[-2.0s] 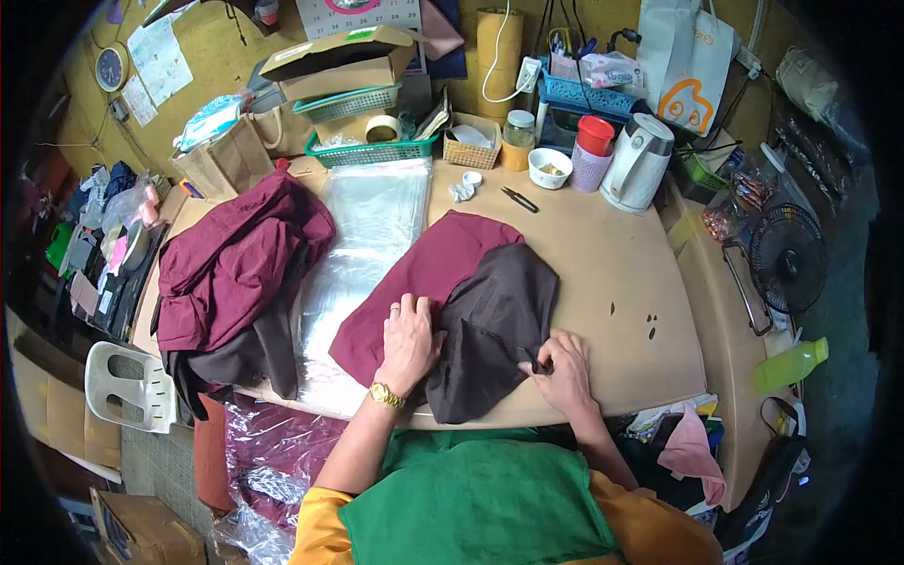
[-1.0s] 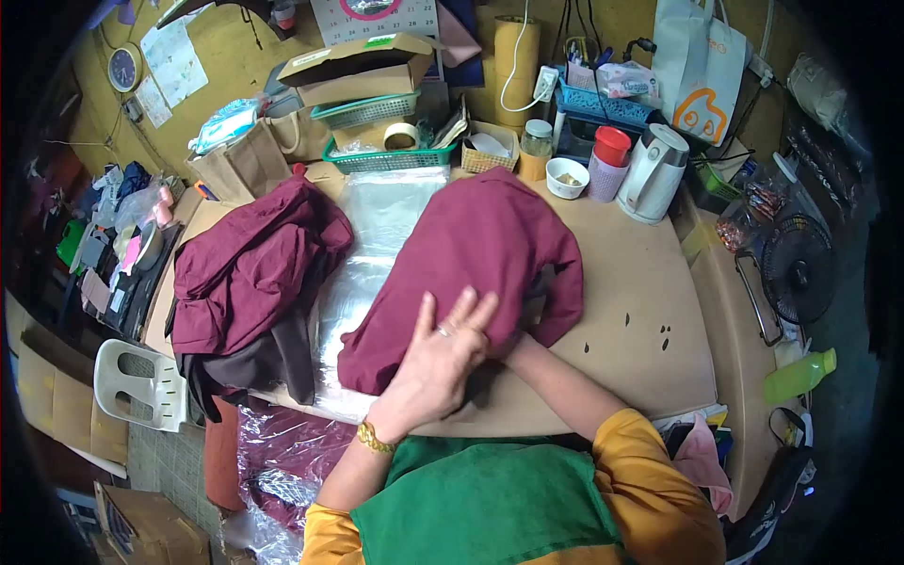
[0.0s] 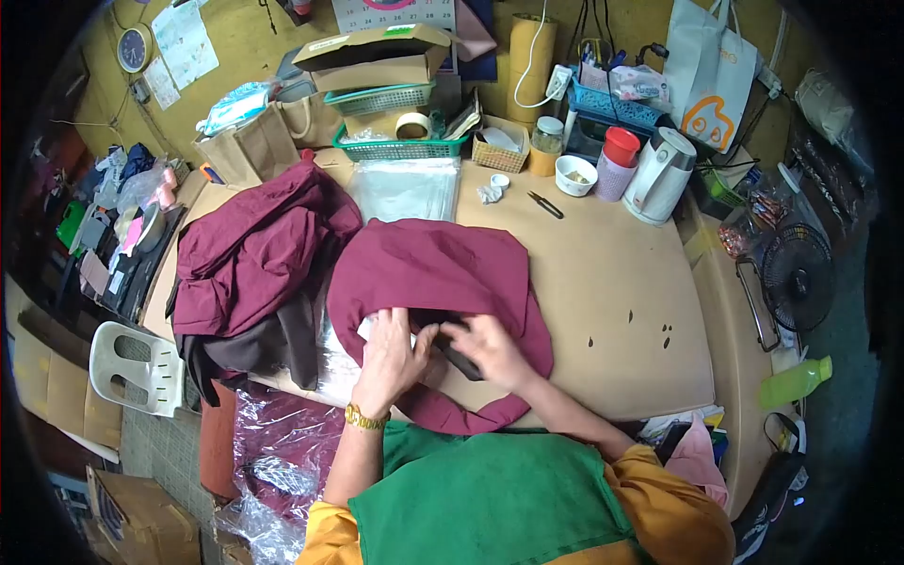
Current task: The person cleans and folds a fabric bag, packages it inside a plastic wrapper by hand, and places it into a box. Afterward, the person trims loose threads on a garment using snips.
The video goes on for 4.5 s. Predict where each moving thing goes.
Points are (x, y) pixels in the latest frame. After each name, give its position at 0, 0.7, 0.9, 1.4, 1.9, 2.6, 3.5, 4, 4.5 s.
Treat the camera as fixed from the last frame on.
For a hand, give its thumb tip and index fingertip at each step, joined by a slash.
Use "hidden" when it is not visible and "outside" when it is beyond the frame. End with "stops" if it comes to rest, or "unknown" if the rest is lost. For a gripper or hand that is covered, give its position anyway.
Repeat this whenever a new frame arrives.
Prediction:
maroon fabric shoulder bag: (438, 290) (468, 253) (469, 248) (468, 278) (465, 281) (457, 273) (483, 274) (488, 276) (473, 267)
left hand: (436, 330)/(410, 304) (409, 316)/(389, 291) (397, 324)/(394, 301) (460, 323)/(456, 321) (429, 323)/(417, 332) (430, 286)/(417, 270) (427, 360)/(416, 362) (438, 383)/(415, 347) (533, 352)/(541, 340)
right hand: (458, 333)/(453, 316) (494, 404)/(476, 370) (538, 361)/(531, 355) (467, 333)/(473, 326) (504, 312)/(521, 293) (477, 352)/(485, 330) (439, 367)/(442, 351) (446, 375)/(442, 369) (568, 318)/(585, 301)

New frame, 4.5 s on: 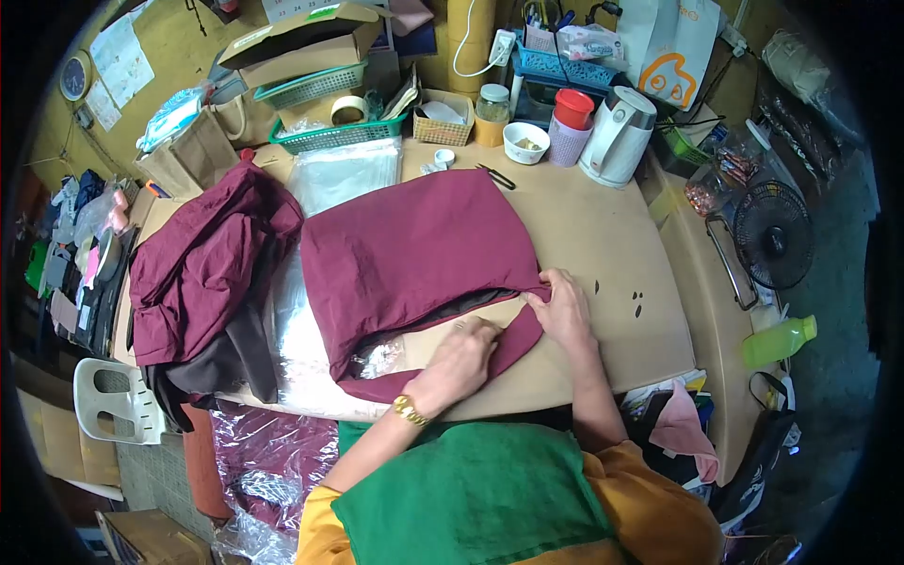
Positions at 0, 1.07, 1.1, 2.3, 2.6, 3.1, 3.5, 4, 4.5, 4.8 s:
maroon fabric shoulder bag: (418, 254) (405, 273) (404, 274) (398, 279) (397, 279) (420, 264) (421, 261) (429, 261) stops
left hand: (491, 339)/(498, 326) (499, 318)/(485, 302) (498, 317)/(485, 304) (497, 331)/(487, 311) (488, 328)/(475, 330) (382, 356)/(344, 346) (394, 370)/(381, 371) (415, 368)/(403, 378) (405, 381)/(395, 370) (421, 373)/(409, 355)
right hand: (528, 296)/(544, 276) (501, 288)/(504, 312) (499, 289)/(502, 313) (500, 292)/(505, 320) (491, 296)/(500, 322) (551, 268)/(549, 259) (467, 322)/(472, 322) (424, 373)/(418, 358) (423, 358)/(433, 359) (440, 341)/(443, 344)

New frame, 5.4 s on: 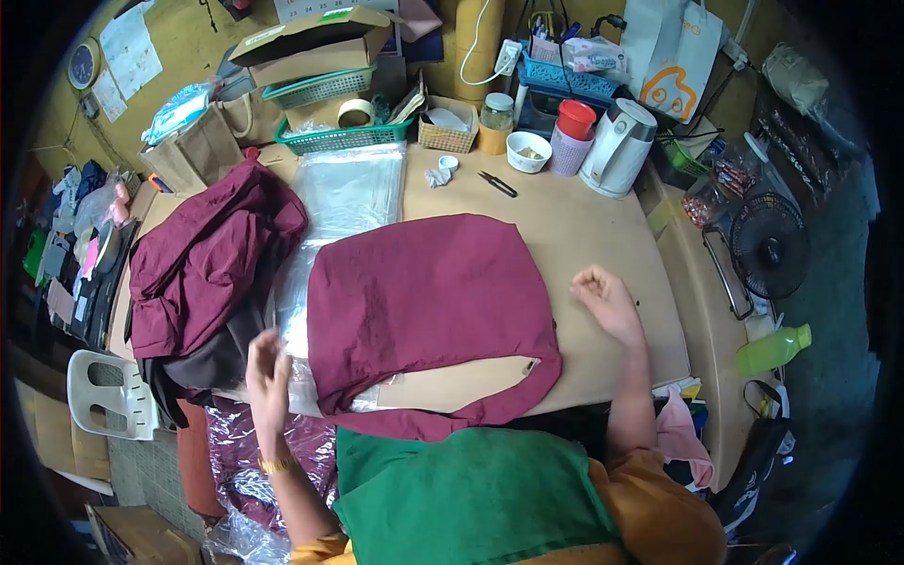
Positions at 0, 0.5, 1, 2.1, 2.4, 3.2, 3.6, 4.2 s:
maroon fabric shoulder bag: (429, 299) (441, 294) (476, 281) (440, 287) (427, 273) (427, 299) (415, 272) (411, 267)
left hand: (287, 355)/(277, 333) (322, 240)/(311, 267) (346, 268)/(334, 276) (363, 358)/(353, 367) (451, 350)/(432, 314) (506, 411)/(499, 379) (469, 348)/(461, 355) (467, 312)/(458, 316)
right hand: (570, 287)/(575, 287) (522, 211)/(523, 221) (564, 188)/(563, 203) (529, 332)/(535, 335) (498, 338)/(503, 338) (523, 335)/(533, 347) (535, 274)/(520, 301) (500, 334)/(489, 343)

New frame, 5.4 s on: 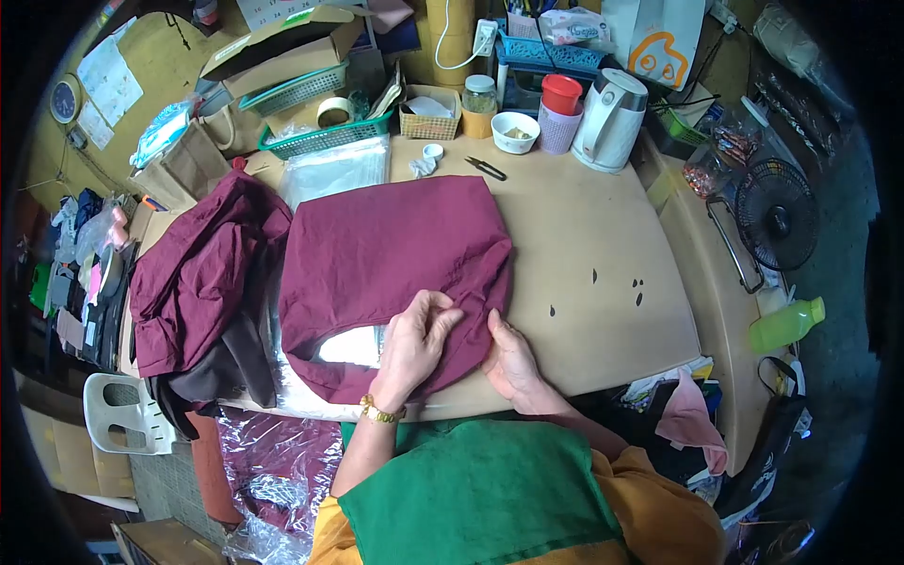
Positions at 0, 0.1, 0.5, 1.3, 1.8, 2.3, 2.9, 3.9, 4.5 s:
maroon fabric shoulder bag: (395, 257) (397, 253) (405, 248) (405, 254) (403, 256) (399, 247) (395, 298) (412, 209) (437, 291)
left hand: (455, 307)/(444, 310) (470, 337)/(445, 320) (445, 347)/(434, 345) (432, 323)/(422, 327) (453, 383)/(449, 368) (341, 327)/(366, 309) (264, 350)/(270, 352) (308, 324)/(307, 313) (344, 348)/(347, 324)
right hand: (494, 307)/(471, 304) (484, 314)/(461, 309) (481, 296)/(475, 281) (452, 323)/(448, 305) (444, 316)/(447, 314) (460, 303)/(475, 267) (534, 250)/(535, 245) (598, 236)/(589, 228) (551, 295)/(556, 282)

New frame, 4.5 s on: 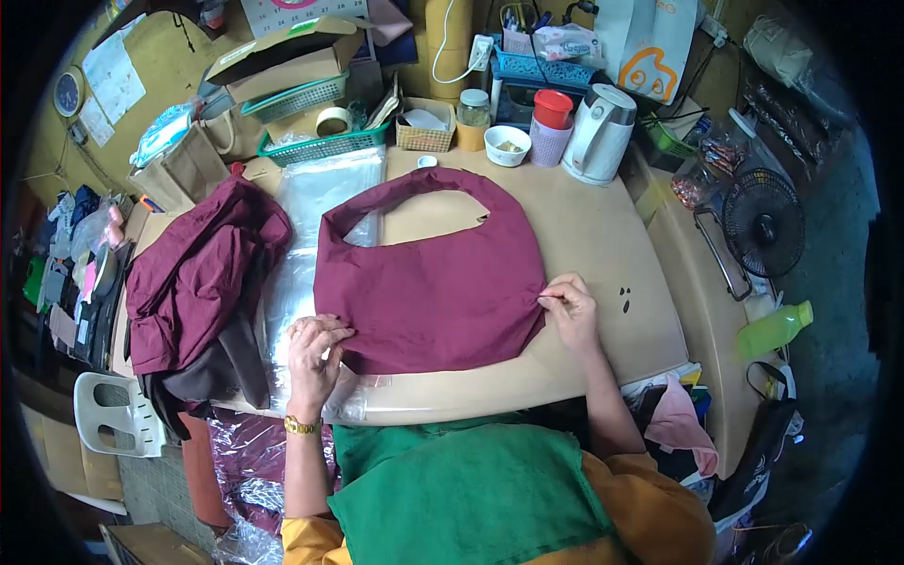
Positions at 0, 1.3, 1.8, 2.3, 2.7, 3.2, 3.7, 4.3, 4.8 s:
maroon fabric shoulder bag: (429, 297) (467, 298) (468, 302) (468, 304) (473, 307) (462, 309) (455, 315) (400, 331) (404, 309)
left hand: (339, 350)/(343, 326) (402, 361)/(383, 344) (390, 343)/(367, 328) (384, 327)/(384, 332) (381, 332)/(386, 336) (395, 372)/(354, 347) (389, 375)/(357, 355) (277, 328)/(288, 336) (418, 315)/(391, 284)
right hand: (540, 301)/(545, 289) (380, 312)/(396, 307) (381, 303)/(417, 310) (390, 317)/(391, 306) (391, 324)/(402, 319) (388, 323)/(402, 315) (391, 287)/(420, 297) (502, 343)/(514, 326) (488, 304)/(487, 280)

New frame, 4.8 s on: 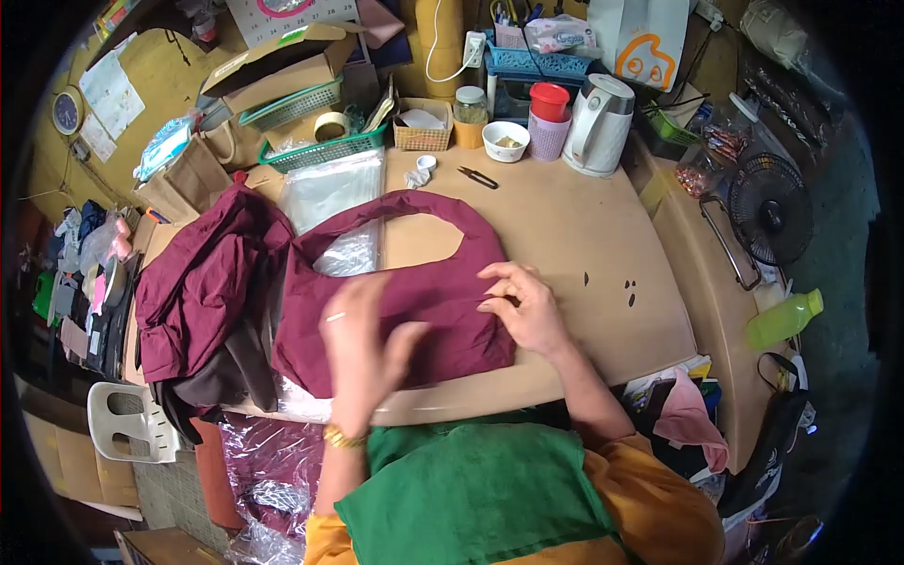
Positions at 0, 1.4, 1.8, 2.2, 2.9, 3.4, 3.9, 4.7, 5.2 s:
maroon fabric shoulder bag: (401, 311) (450, 296) (431, 311) (423, 315) (391, 308) stops
small crumpled white cloth: (417, 178) (417, 178) (417, 178) (417, 178) (417, 178) (417, 178) (417, 178) (418, 183) (454, 302)
left hand: (414, 317)/(386, 287) (350, 372)/(354, 352) (355, 382)/(351, 369) (354, 383)/(354, 367) (413, 335)/(379, 293) (366, 412)/(366, 380) (303, 367)/(303, 348) (447, 334)/(426, 294) (461, 355)/(441, 316)
right hand: (487, 302)/(484, 279) (541, 316)/(540, 305) (545, 332)/(547, 336) (484, 314)/(480, 280) (458, 327)/(471, 277) (477, 338)/(480, 288) unknown

